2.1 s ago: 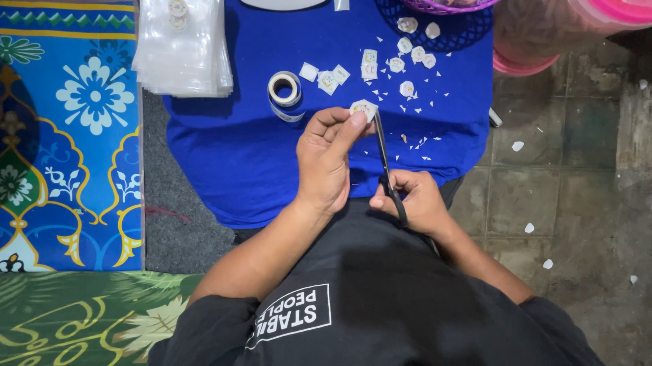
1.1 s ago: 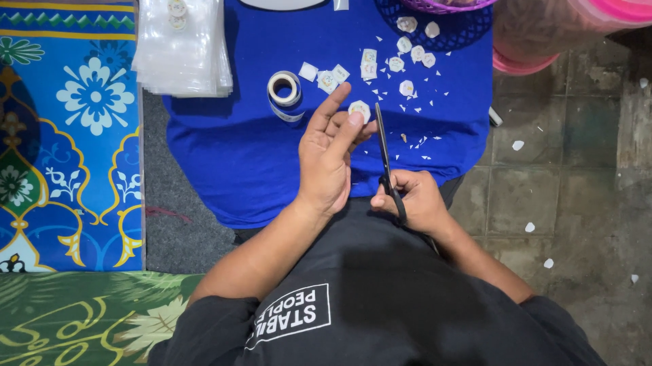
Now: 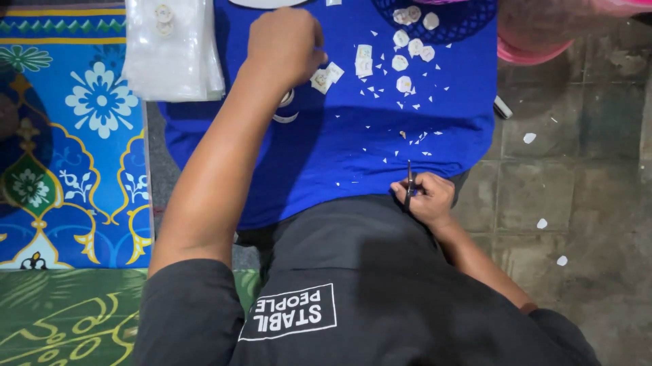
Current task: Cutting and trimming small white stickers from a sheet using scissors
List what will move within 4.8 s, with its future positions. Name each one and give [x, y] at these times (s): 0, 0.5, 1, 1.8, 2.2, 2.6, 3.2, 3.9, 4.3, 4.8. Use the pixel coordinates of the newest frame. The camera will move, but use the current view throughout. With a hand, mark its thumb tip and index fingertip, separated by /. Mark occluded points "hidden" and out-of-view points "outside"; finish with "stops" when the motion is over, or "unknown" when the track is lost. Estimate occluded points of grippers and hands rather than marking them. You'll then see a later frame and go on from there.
black-handled scissors: [410, 183] [404, 182] [403, 181] [390, 174] [383, 178] [383, 185] [384, 183] stops
small white sticker: [297, 68] [297, 68] [308, 37] [350, 131] [356, 141] [356, 147] [353, 142] [355, 133] [358, 133] [351, 133]
left hand: [316, 57]/[316, 42] [278, 61]/[288, 57] [305, 40]/[306, 31] [357, 129]/[354, 112] [361, 143]/[352, 123] [359, 149]/[351, 127] [359, 143]/[353, 120] [356, 136]/[345, 132] [361, 137]/[349, 134] [359, 134]/[351, 121]
right hand: [394, 184]/[410, 187] [390, 183]/[405, 187] [390, 182]/[407, 188] [369, 193]/[380, 183] [369, 219]/[367, 197] [365, 223]/[372, 211] [366, 218]/[376, 211] [365, 217]/[370, 205] [363, 217]/[368, 207] [363, 212]/[373, 207]

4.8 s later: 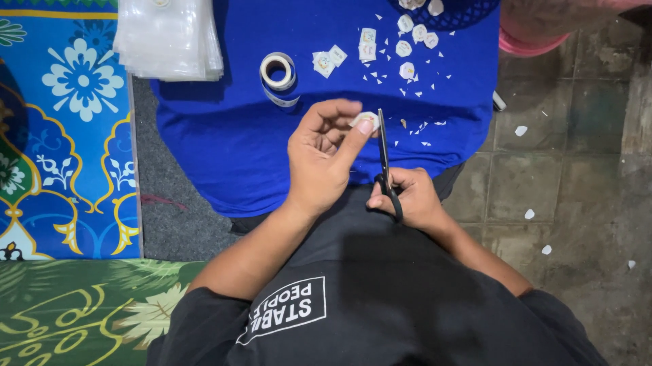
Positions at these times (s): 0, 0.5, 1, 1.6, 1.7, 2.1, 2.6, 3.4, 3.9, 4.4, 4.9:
small white sticker: [366, 122] [365, 119] [367, 121] [363, 123] [366, 122] [362, 112] [358, 108] [362, 112] [362, 122] [362, 111] [361, 108]
left hand: [368, 124]/[359, 109] [359, 119]/[351, 112] [365, 122]/[351, 118] [366, 122]/[359, 98] [364, 123]/[362, 105] [355, 115]/[353, 102] [355, 113]/[352, 93] [355, 113]/[357, 88] [353, 120]/[348, 111] [352, 112]/[331, 114] [349, 110]/[328, 116]

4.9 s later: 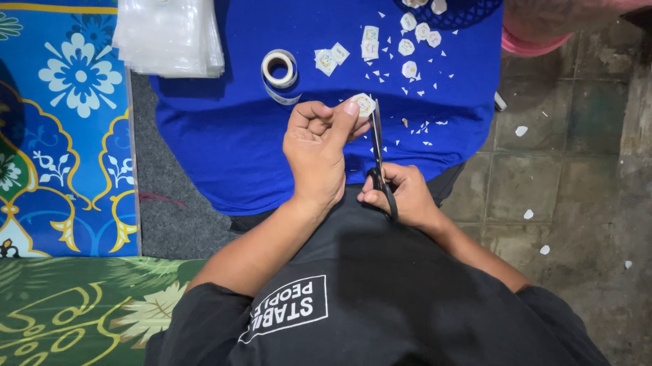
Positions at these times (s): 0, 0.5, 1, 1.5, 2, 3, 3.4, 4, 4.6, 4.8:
black-handled scissors: [379, 165] [379, 163] [405, 158] [390, 169] [386, 169] [404, 146] [401, 145] [402, 157] [395, 162] [394, 163]
small white sticker: [363, 105] [361, 106] [382, 56] [391, 55] stops
small white sticker: [339, 53] [339, 53] [339, 53] [339, 53] [339, 53] [371, 74] [342, 88] [376, 106] [379, 111] [379, 113]
left hand: [350, 106]/[329, 113] [350, 107]/[329, 113] [375, 61]/[358, 57] [346, 12]/[337, 1] [327, 55]/[321, 40] [376, 85]/[383, 76] [348, 90]/[358, 72] [372, 104]/[369, 84] [375, 108]/[370, 93] [375, 110]/[371, 96]
right hand: [357, 198]/[364, 192] [357, 197]/[368, 195] [385, 172]/[396, 177] [375, 178]/[394, 179] [371, 177]/[393, 178] [384, 163]/[390, 168] [377, 168]/[385, 174] [387, 201]/[381, 184] [376, 204]/[380, 193] [373, 202]/[380, 193]

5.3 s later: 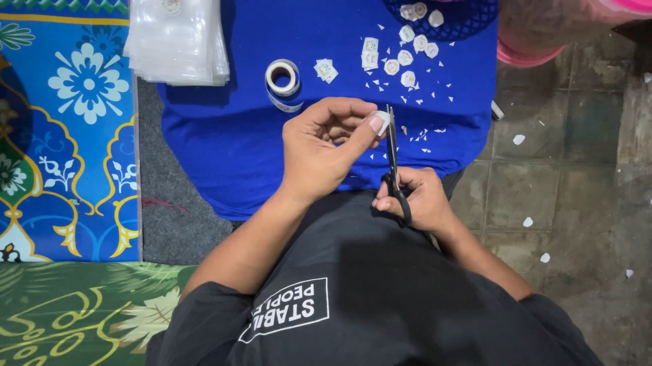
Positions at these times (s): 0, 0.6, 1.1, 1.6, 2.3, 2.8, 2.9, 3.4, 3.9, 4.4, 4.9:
small white sticker: [380, 122] [366, 102] [369, 110] [368, 112] [361, 111] [364, 114] [364, 115] [365, 120] [361, 115] [366, 110] [364, 115]
left hand: [377, 121]/[371, 105] [365, 105]/[363, 94] [370, 113]/[359, 107] [369, 117]/[358, 110] [362, 115]/[358, 96] [358, 114]/[354, 96] [359, 114]/[354, 98] [365, 117]/[357, 106] [363, 114]/[359, 96] [366, 115]/[357, 88] [360, 112]/[354, 100]

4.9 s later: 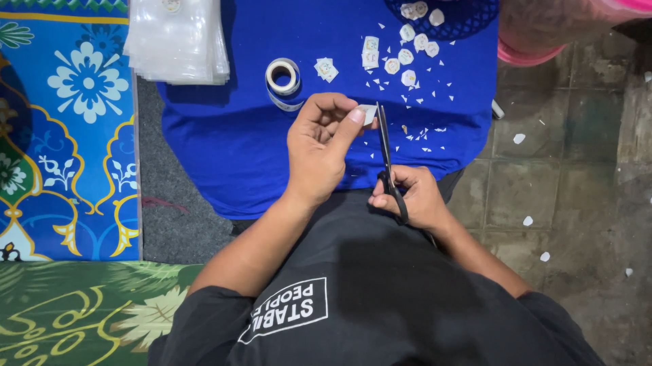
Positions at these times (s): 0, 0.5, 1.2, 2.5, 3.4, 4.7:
black-handled scissors: [388, 167] [389, 166] [389, 163] [415, 179] [420, 179] [393, 160]
small white sticker: [366, 115] [371, 112] [374, 113] [398, 65] stops
small white sticker: [326, 69] [326, 69] [326, 69] [326, 69] hidden [384, 90]
left hand: [361, 112]/[356, 100] [370, 111]/[359, 103] [371, 113]/[358, 107] [343, 30]/[335, 13] [320, 53]/[322, 50] [375, 83]/[370, 71]
right hand: [368, 202]/[376, 195] [368, 203]/[376, 195] [371, 201]/[382, 195] [398, 179]/[415, 184] [403, 178]/[416, 179] [364, 194]/[371, 190]

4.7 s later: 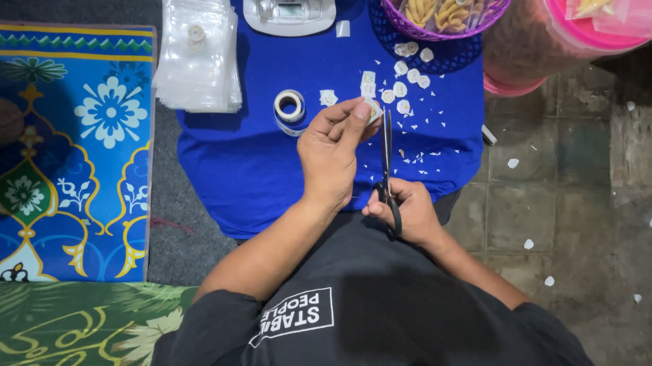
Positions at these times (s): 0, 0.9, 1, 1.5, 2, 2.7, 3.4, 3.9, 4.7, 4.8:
black-handled scissors: [386, 177] [388, 176] [391, 176] [392, 181] [390, 186] [402, 174] [395, 176] [386, 182] stops
small white sticker: [371, 111] [374, 113] [377, 119] [373, 128] [368, 135] [364, 128] [369, 134] [353, 122] [358, 119] [353, 113]
left hand: [365, 109]/[361, 101] [365, 108]/[367, 99] [367, 111]/[371, 100] [365, 119]/[360, 86] [362, 128]/[359, 94] [357, 121]/[357, 112] [372, 150]/[364, 117] [355, 127]/[355, 117] [355, 119]/[355, 106] [350, 115]/[346, 91]
right hand: [362, 207]/[368, 205] [367, 204]/[378, 207] [371, 204]/[382, 207] [379, 218]/[384, 213] [382, 223]/[383, 218] [384, 200]/[387, 202] [376, 205]/[381, 205] [369, 213]/[374, 212] [370, 209]/[377, 210] [369, 207]/[376, 208]

